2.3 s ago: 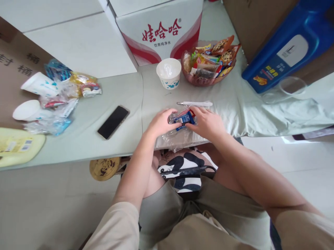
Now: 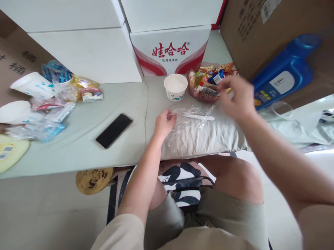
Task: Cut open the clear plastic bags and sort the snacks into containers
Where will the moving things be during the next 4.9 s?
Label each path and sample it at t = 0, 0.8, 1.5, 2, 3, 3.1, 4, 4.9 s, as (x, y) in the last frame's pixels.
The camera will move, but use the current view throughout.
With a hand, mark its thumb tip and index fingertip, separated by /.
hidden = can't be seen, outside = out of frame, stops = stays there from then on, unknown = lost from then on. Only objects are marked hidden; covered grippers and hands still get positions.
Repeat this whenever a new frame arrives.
clear plastic bag: (190, 128) (180, 138) (183, 139) (182, 134) (173, 134) (173, 131) (177, 138) (178, 148)
left hand: (175, 115)/(173, 119) (161, 119)/(160, 119) (165, 118)/(160, 119) (160, 114)/(159, 115) (155, 141)/(155, 143) (154, 139)/(154, 140) (148, 128)/(146, 130) (171, 133)/(169, 126)
right hand: (219, 93)/(212, 87) (203, 137)/(203, 132) (206, 118)/(208, 119) (195, 152)/(188, 143) (193, 154)/(183, 143) (196, 144)/(188, 142) (201, 121)/(199, 126) (187, 147)/(184, 128)

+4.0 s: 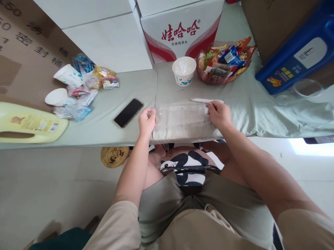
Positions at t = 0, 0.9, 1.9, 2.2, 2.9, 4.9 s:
clear plastic bag: (183, 120) (183, 128) (192, 106) (189, 121) (190, 110) (185, 68)
left hand: (155, 110)/(154, 112) (176, 114)/(175, 108) (178, 108)/(179, 107) (180, 108)/(176, 114) (183, 110)/(182, 109) (191, 72)/(192, 69)
right hand: (207, 103)/(205, 109) (191, 127)/(189, 110) (201, 109)/(197, 111) (206, 106)/(200, 100) (193, 111)/(197, 111) (187, 106)/(181, 107)

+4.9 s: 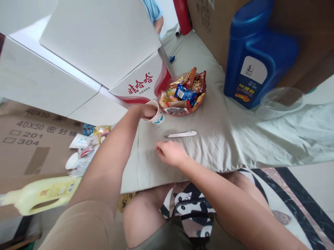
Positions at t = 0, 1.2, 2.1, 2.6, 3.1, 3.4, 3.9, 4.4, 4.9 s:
red and white snack packet: (103, 137) (109, 137) (167, 144) (156, 140) (156, 144) (149, 147) (155, 155) (156, 150) (153, 152)
clear plastic bag: hidden (102, 140) (154, 151) (143, 148) (141, 153) (133, 157) (140, 165) (142, 161) (139, 163)
white utility knife: (182, 135) (182, 135) (182, 135) (179, 135) (163, 145) (177, 137) (184, 136) stops
left hand: (160, 113)/(161, 109) (108, 139)/(108, 139) (161, 146)/(166, 138) (152, 144)/(144, 135) (156, 148)/(150, 137) (147, 150)/(144, 143) (143, 149)/(146, 151) (132, 149)/(135, 151) (139, 150)/(137, 150)
right hand: (160, 151)/(158, 151) (156, 168)/(160, 170) (168, 144)/(167, 137) (184, 138)/(184, 135) (168, 148)/(169, 149) (181, 140)/(180, 136) (165, 159)/(160, 150) (176, 145)/(175, 143) (170, 148)/(170, 149)

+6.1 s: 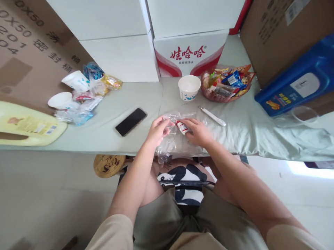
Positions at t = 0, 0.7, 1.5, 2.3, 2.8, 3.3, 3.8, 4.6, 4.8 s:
red and white snack packet: (183, 127) (225, 63) (224, 67) stops
clear plastic bag: (175, 135) (188, 128) (180, 127) (180, 127) (183, 129) (182, 131) (178, 136) (188, 125) (187, 125)
left hand: (171, 119)/(169, 122) (169, 114)/(170, 116) (161, 114)/(153, 103) (160, 126)/(161, 122) (156, 114)/(153, 117) (159, 121)/(159, 123) (163, 124)/(163, 114) (182, 121)/(187, 123) (190, 128)/(192, 123)
right hand: (186, 131)/(178, 121) (229, 68)/(230, 54) (194, 151)/(185, 139) (208, 126)/(205, 128) (211, 120)/(213, 114) (210, 120)/(211, 113) (199, 148)/(188, 134) (198, 124)/(199, 124) (196, 127)/(196, 123)

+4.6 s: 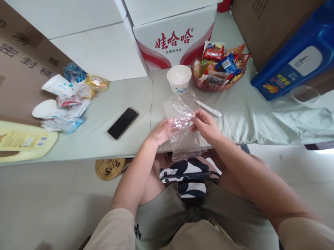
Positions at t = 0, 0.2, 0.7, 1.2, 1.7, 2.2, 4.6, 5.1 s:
clear plastic bag: (180, 122) (179, 121) (182, 134) (182, 125) (182, 121) (181, 124) (178, 65) (181, 73)
left hand: (173, 118)/(180, 119) (182, 124)/(185, 119) (168, 113)/(172, 117) (178, 123)/(169, 108) (177, 122)/(177, 117) (168, 118)/(167, 117) (173, 73)/(175, 69) unknown
right hand: (190, 119)/(192, 118) (188, 122)/(189, 118) (194, 122)/(193, 122) (188, 121)/(194, 105) (189, 116)/(185, 114) (192, 119)/(191, 119) (187, 118)/(183, 119) (188, 114)/(183, 114)

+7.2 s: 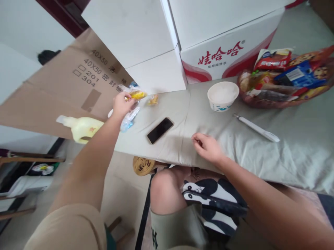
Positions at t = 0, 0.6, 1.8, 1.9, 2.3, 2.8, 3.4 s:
yellow snack in clear bag: hidden (210, 125) (231, 126) (232, 128) (229, 137) (230, 137) (227, 127)
right hand: (195, 143)/(191, 142) (213, 136)/(213, 119) (242, 129)/(241, 131) (241, 130)/(240, 130) (232, 134)/(235, 122) (231, 131)/(233, 118) (229, 135)/(235, 128)

